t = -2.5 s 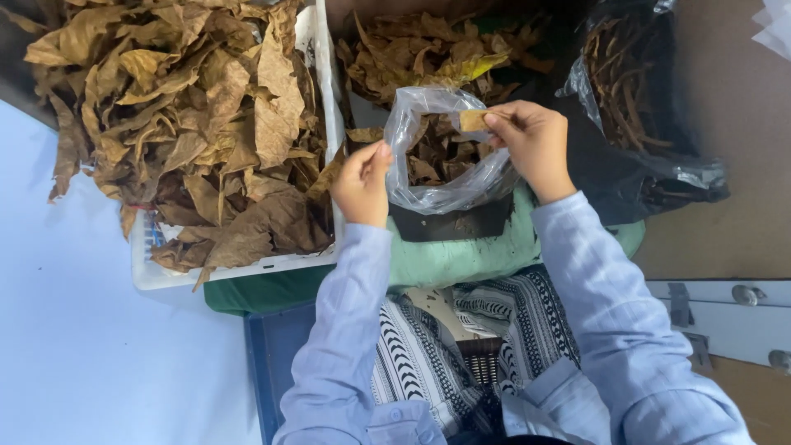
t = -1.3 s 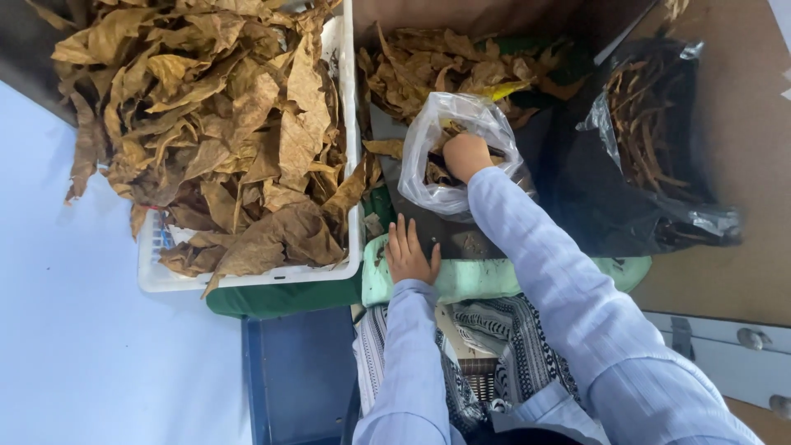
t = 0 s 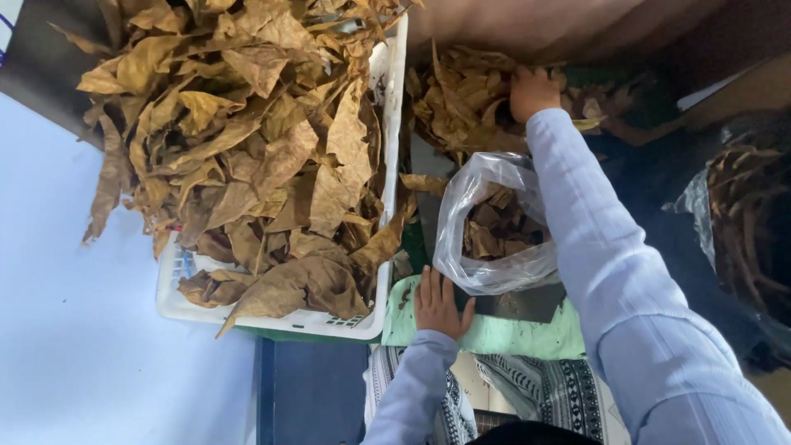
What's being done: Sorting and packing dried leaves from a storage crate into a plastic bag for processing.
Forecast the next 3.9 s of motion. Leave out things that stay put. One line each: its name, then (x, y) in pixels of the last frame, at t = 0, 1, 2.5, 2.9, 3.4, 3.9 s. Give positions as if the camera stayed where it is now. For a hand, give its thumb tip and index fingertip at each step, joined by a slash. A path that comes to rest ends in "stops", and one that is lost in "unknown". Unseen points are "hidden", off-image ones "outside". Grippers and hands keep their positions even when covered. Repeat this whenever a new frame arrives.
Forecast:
dried brown leaf: hidden (578, 128) (605, 225) (555, 281) (570, 285) (555, 276)
left hand: (474, 299)/(448, 272) (468, 293)/(448, 267) (497, 347)/(518, 337) (512, 236)/(516, 202) (537, 269)/(524, 243) (545, 269)/(539, 247)
right hand: (520, 93)/(515, 75) (585, 158)/(594, 116) (619, 275)/(621, 269) (578, 348)/(574, 328) (584, 330)/(576, 321) (551, 315)/(560, 310)

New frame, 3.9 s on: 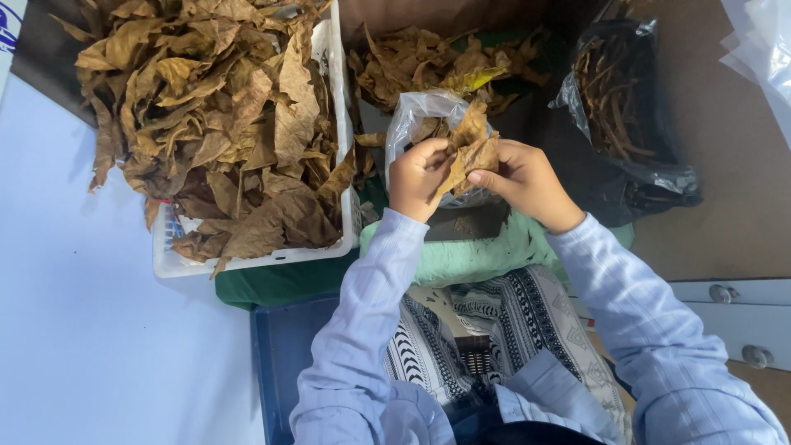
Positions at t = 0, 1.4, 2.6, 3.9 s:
left hand: (463, 153)/(457, 139) (460, 179)/(434, 165) (468, 162)/(463, 172) (448, 159)/(445, 149)
right hand: (466, 173)/(474, 172) (476, 129)/(487, 92) (460, 126)/(469, 125) (455, 171)/(452, 156)

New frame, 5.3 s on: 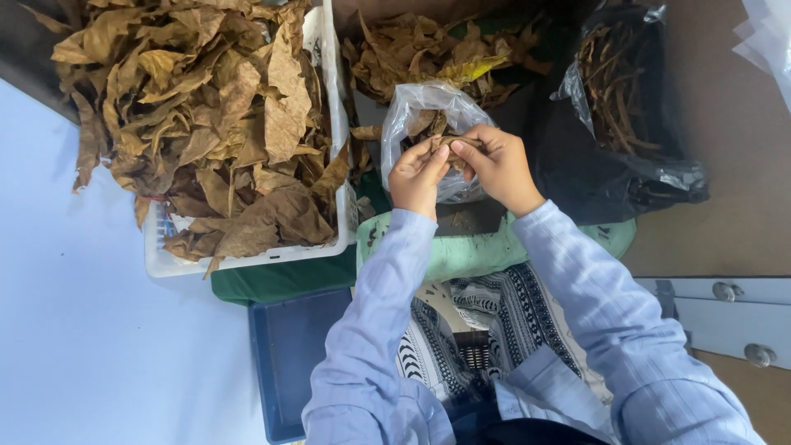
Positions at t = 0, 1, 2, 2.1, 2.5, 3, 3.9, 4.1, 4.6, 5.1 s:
dried brown leaf: (452, 143) (471, 122) hidden hidden hidden hidden hidden hidden hidden hidden
long golden-brown dried leaf: hidden hidden hidden hidden hidden (465, 61) (492, 65) (491, 129) (473, 172) (477, 167)
left hand: (449, 146)/(437, 136) (405, 217)/(403, 204) (429, 236)/(408, 217) (430, 235)/(409, 217) (433, 240)/(415, 221) (435, 241)/(418, 222) (423, 238)/(411, 224) (434, 251)/(441, 249) (460, 143)/(456, 152) (464, 174)/(469, 151)
right hand: (454, 141)/(453, 150) (479, 120)/(483, 113) (447, 129)/(451, 136) (448, 115)/(450, 125) (480, 21)/(474, 8) (481, 62)/(474, 41) (516, 68)/(502, 58) (497, 131)/(501, 127) (480, 201)/(477, 188) (478, 182)/(488, 195)

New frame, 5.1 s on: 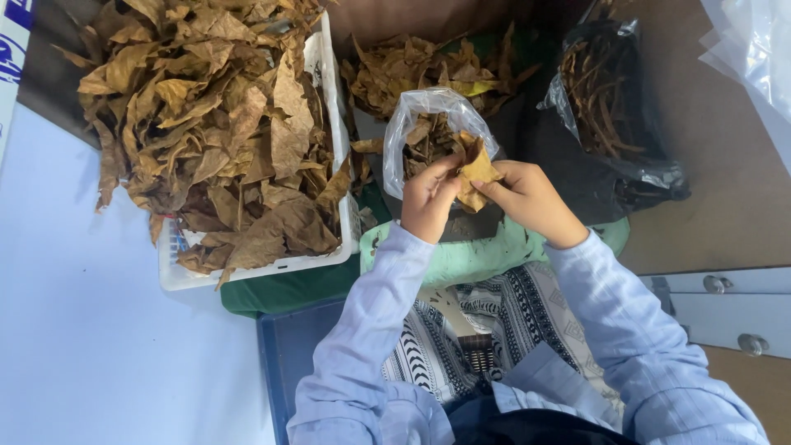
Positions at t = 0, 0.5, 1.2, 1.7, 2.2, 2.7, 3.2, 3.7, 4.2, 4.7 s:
long golden-brown dried leaf: (473, 169) (482, 174) (473, 179) (469, 175) (438, 157) (429, 147) (442, 147) (449, 158) (451, 163) (455, 156)
left hand: (461, 177)/(465, 155) (460, 161)/(463, 161) (454, 156)/(455, 160) (454, 154)/(454, 153) (407, 130)/(402, 128) (388, 123)/(386, 120) (416, 154)/(417, 154) (452, 171)/(448, 146) (444, 177)/(452, 160) (452, 160)/(447, 155)
right hand: (475, 183)/(484, 195) (493, 158)/(492, 154) (489, 159)/(480, 170) (479, 164)/(478, 173) (467, 183)/(483, 177) (453, 158)/(450, 157) (468, 151)/(478, 167) (458, 185)/(459, 177) (466, 156)/(464, 154) (456, 154)/(465, 171)

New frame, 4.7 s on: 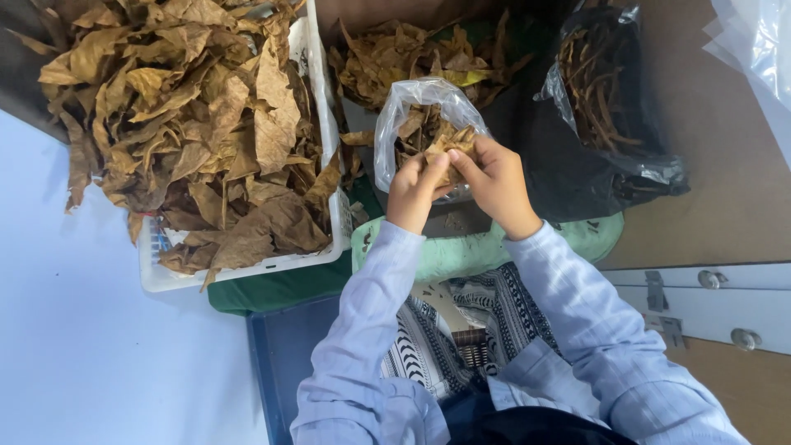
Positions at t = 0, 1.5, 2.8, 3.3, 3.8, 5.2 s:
long golden-brown dried leaf: (450, 151) (460, 198) hidden hidden hidden hidden
left hand: (446, 155)/(441, 149) (447, 206)/(439, 197) (422, 179)/(363, 154) (409, 173)/(406, 139) (427, 222)/(390, 203) (431, 238)/(413, 215)
right hand: (451, 149)/(460, 166) (453, 207)/(452, 200) (423, 128)/(425, 132) (412, 161)/(399, 139) (408, 113)/(408, 106) outside

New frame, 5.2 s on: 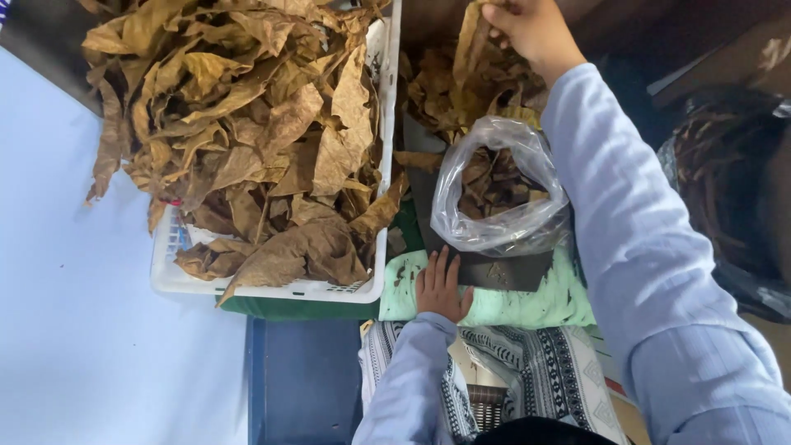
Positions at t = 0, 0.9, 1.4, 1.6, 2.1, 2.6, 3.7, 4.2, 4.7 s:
clear plastic bag: (501, 187) (501, 187) (501, 187) (501, 187) (501, 187) (501, 187) (516, 199) (511, 195) (512, 211)
narrow dried brown leaf: (471, 40) (529, 238) (514, 204) (507, 213) (504, 228) (508, 239) hidden hidden hidden
left hand: (473, 285)/(457, 255) (473, 198)/(492, 201) (503, 219)/(496, 205) (508, 223)/(504, 222) (494, 222)/(493, 217) (505, 240)/(500, 219) (458, 218)/(475, 197) (478, 244)/(505, 233) (460, 245)/(481, 233)
right hand: (488, 8)/(492, 20) (528, 242)/(521, 240) (511, 229)/(526, 252) (511, 237)/(530, 240) (531, 227)/(513, 223) (511, 248)/(509, 229) (466, 200)/(460, 196) (472, 182)/(472, 182) (536, 185)/(534, 168)

